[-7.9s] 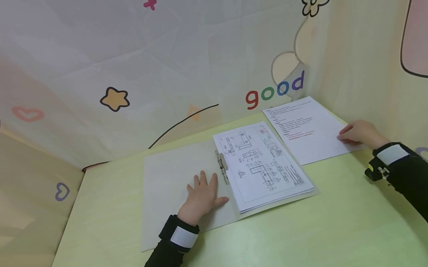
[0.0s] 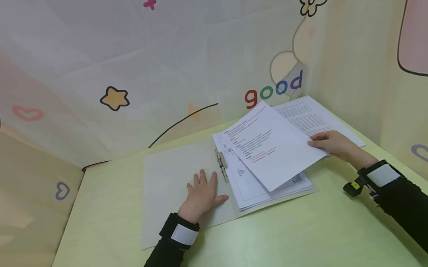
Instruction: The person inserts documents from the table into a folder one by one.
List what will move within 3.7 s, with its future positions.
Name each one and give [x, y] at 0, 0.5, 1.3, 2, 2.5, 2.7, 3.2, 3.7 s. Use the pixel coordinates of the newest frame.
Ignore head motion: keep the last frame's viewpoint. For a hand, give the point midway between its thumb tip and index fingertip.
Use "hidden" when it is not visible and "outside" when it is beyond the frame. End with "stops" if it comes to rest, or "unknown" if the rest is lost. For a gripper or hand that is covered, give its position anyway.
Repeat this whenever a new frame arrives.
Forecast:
sheet with black and red text: [272, 145] [269, 148] [265, 156] [262, 159] [261, 160] stops
right hand: [305, 141] [301, 142] [297, 151] [292, 158] [290, 162] [290, 163] [297, 155] [313, 144]

